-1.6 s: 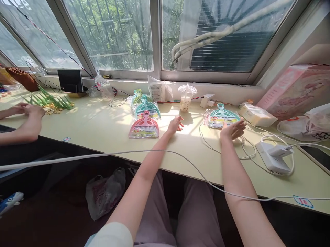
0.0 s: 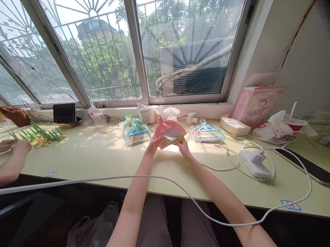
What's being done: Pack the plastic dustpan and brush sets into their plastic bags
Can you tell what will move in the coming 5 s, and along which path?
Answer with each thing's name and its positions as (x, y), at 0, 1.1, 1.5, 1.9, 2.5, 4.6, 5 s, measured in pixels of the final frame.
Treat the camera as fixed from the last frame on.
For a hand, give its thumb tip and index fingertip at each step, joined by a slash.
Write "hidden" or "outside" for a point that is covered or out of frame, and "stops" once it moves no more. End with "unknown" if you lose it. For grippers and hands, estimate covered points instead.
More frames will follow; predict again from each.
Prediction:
pink plastic dustpan: (169, 132) (175, 131) (172, 135) (161, 131) (177, 136) (163, 146) (161, 147)
pink hand brush with white bristles: (169, 131) (175, 131) (172, 134) (162, 131) (178, 135) (191, 145) (187, 148)
colorful paper label card: (171, 140) (179, 138) (176, 140) (176, 149) (176, 153) stops
clear plastic bag: (169, 134) (106, 156) stops
left hand: (162, 135)/(162, 129) (130, 136)/(128, 139) (159, 130)/(164, 129) (151, 132)/(155, 131) (178, 145)/(175, 134) (157, 138)/(154, 141) (153, 139)/(153, 140)
right hand: (173, 138)/(174, 137) (179, 136)/(182, 137) (177, 138)/(178, 137) (181, 146)/(183, 134) (174, 138)/(177, 133) (188, 137)/(192, 143) (192, 142)/(190, 142)

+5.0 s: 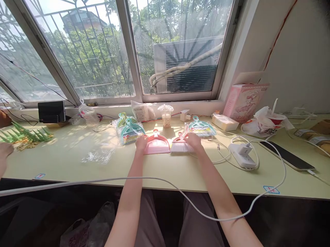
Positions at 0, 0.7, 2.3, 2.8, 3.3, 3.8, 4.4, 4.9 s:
pink plastic dustpan: (156, 144) (154, 136) (169, 141) (168, 138) (154, 131) (155, 132) (166, 133) (164, 130)
pink hand brush with white bristles: (181, 144) (180, 147) hidden hidden (155, 131) (155, 133) (165, 132) (164, 129)
colorful paper label card: (169, 147) (169, 147) hidden hidden (165, 146) (169, 130) (165, 138) (163, 135)
left hand: (148, 137)/(147, 137) (143, 132)/(143, 130) (166, 135)/(167, 134) (163, 136)/(165, 132) (151, 129)/(150, 128) (153, 131)/(150, 126) (163, 132)/(162, 131) (163, 135)/(159, 131)
right hand: (185, 139)/(184, 139) (185, 138)/(184, 138) (174, 133)/(173, 131) (178, 127)/(174, 128) (169, 148)/(168, 146) (173, 132)/(171, 127) (165, 141)/(166, 132) (172, 133)/(173, 131)

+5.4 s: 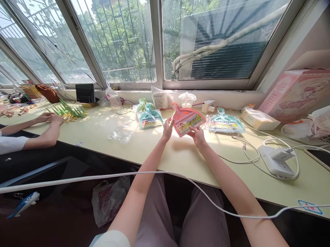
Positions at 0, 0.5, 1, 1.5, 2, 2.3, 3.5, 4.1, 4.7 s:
pink plastic dustpan: (187, 120) (186, 122) (184, 126) (177, 122) (172, 129) (173, 129) (188, 115) stops
pink hand brush with white bristles: (187, 119) (186, 121) (184, 125) (177, 122) (171, 129) (172, 128) (188, 114) stops
colorful paper label card: (189, 124) (188, 125) (186, 128) (182, 125) (176, 132) (178, 131) (191, 121) stops
clear plastic bag: (120, 137) (117, 138) (113, 138) (125, 121) (145, 112) (152, 113) (187, 113) (185, 116) (188, 117)
left hand: (173, 121)/(170, 116) (119, 139)/(125, 140) (125, 140)/(124, 141) (132, 125)/(132, 127) (148, 119)/(151, 118) (161, 121)/(166, 120) (181, 116)/(184, 111) (171, 116)/(183, 114) (182, 120)/(179, 108)
right hand: (189, 126)/(191, 124) (188, 128)/(190, 125) (187, 131)/(188, 127) (184, 129)/(183, 126) (178, 133)/(178, 131) (179, 132)/(178, 129) (189, 123)/(191, 122) stops

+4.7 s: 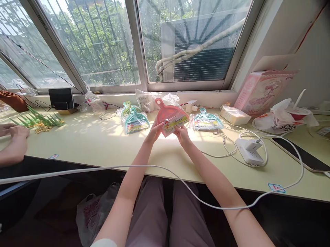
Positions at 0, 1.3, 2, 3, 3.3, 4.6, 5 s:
pink plastic dustpan: (171, 119) (169, 120) (174, 119) (169, 117) (161, 117) (171, 126) (177, 121)
pink hand brush with white bristles: (171, 118) (169, 118) (174, 118) (169, 116) (161, 117) (171, 124) (177, 119)
colorful paper label card: (175, 123) (172, 124) (176, 123) (171, 121) (164, 121) (171, 130) (177, 125)
clear plastic bag: (170, 119) (169, 120) (174, 121) (169, 119) (163, 119) (171, 128) (177, 123)
left hand: (165, 122)/(162, 111) (169, 126)/(166, 115) (174, 131)/(175, 124) (168, 129)/(166, 124) (159, 128)/(158, 123) unknown
right hand: (173, 125)/(176, 123) (177, 122)/(179, 120) (178, 124)/(182, 120) (176, 123)/(176, 122) (180, 125)/(173, 121) (179, 127)/(180, 122) (185, 123)/(187, 123)

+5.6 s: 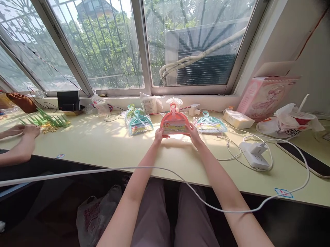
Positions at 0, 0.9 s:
pink plastic dustpan: (175, 123) (226, 112)
pink hand brush with white bristles: (175, 122) (226, 110)
colorful paper label card: (175, 128) (226, 116)
clear plastic bag: (175, 126) (227, 114)
right hand: (184, 126)/(185, 123) (230, 121)/(229, 124)

